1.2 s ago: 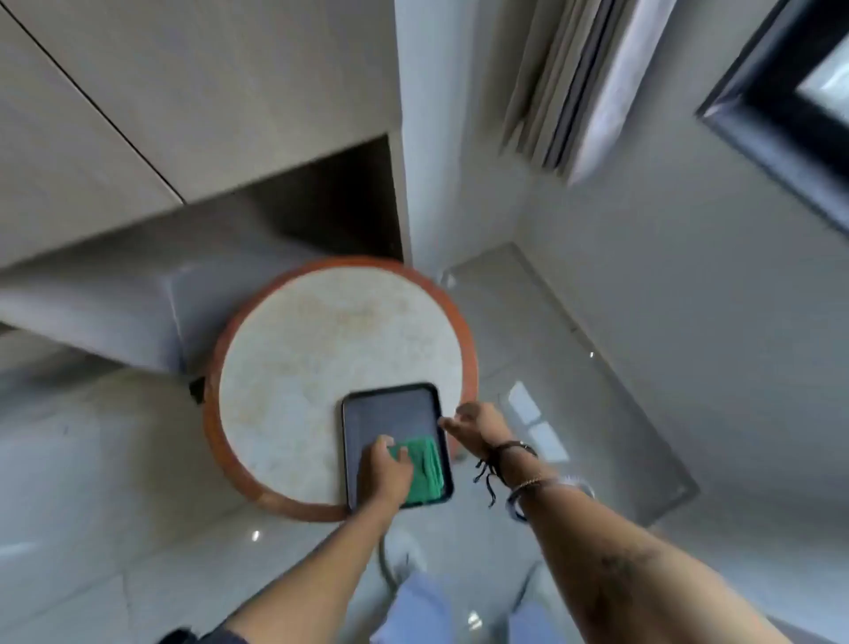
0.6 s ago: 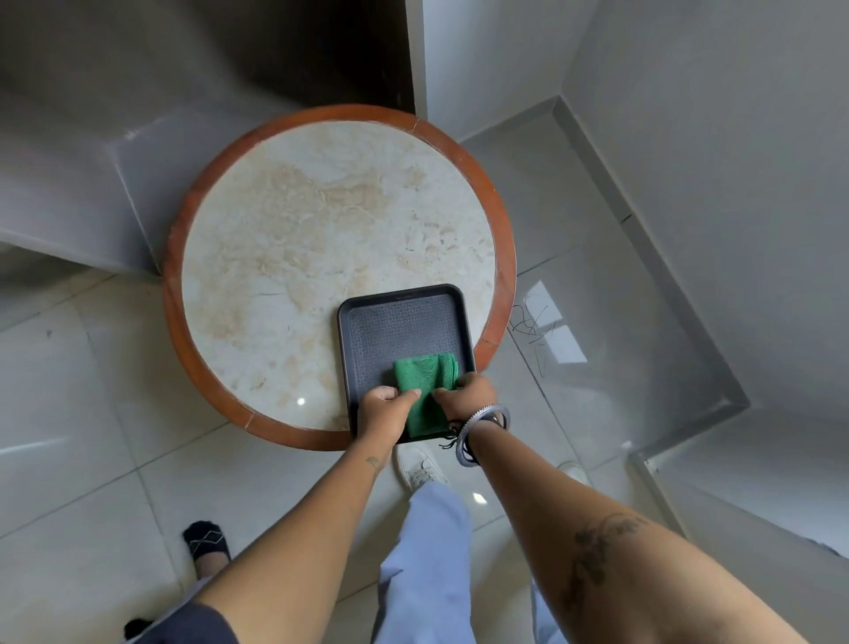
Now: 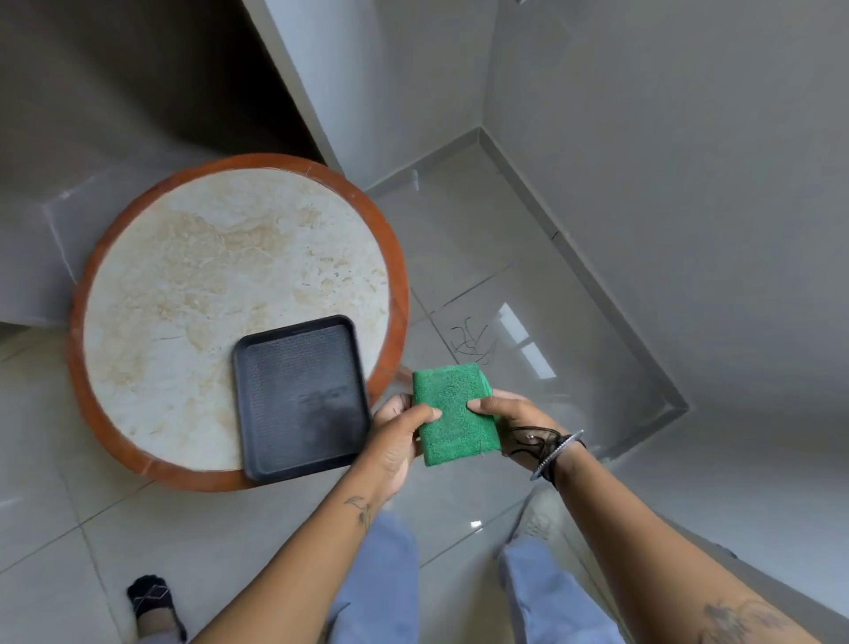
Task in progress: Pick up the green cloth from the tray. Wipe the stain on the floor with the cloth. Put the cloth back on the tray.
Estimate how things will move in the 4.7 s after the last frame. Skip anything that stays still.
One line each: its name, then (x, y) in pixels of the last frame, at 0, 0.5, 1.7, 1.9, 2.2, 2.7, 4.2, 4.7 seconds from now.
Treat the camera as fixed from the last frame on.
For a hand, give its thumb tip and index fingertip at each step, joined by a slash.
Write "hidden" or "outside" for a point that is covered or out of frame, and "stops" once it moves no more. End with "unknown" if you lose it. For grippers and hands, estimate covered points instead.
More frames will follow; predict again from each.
green cloth: (455, 413) (512, 353) (483, 335) (494, 375) (469, 327) (482, 370) (499, 405) (465, 429)
left hand: (443, 416)/(439, 402) (478, 414)/(452, 378) (465, 411)/(445, 362) (466, 411)/(445, 361) (465, 409)/(446, 361) (466, 408)/(447, 360) (475, 406)/(469, 406) (436, 425)/(439, 416)
right hand: (468, 409)/(453, 403) (520, 379)/(515, 361) (475, 368)/(480, 339) (493, 406)/(489, 377) (460, 352)/(463, 324) (486, 400)/(477, 374) (499, 404)/(500, 406) (462, 436)/(456, 426)

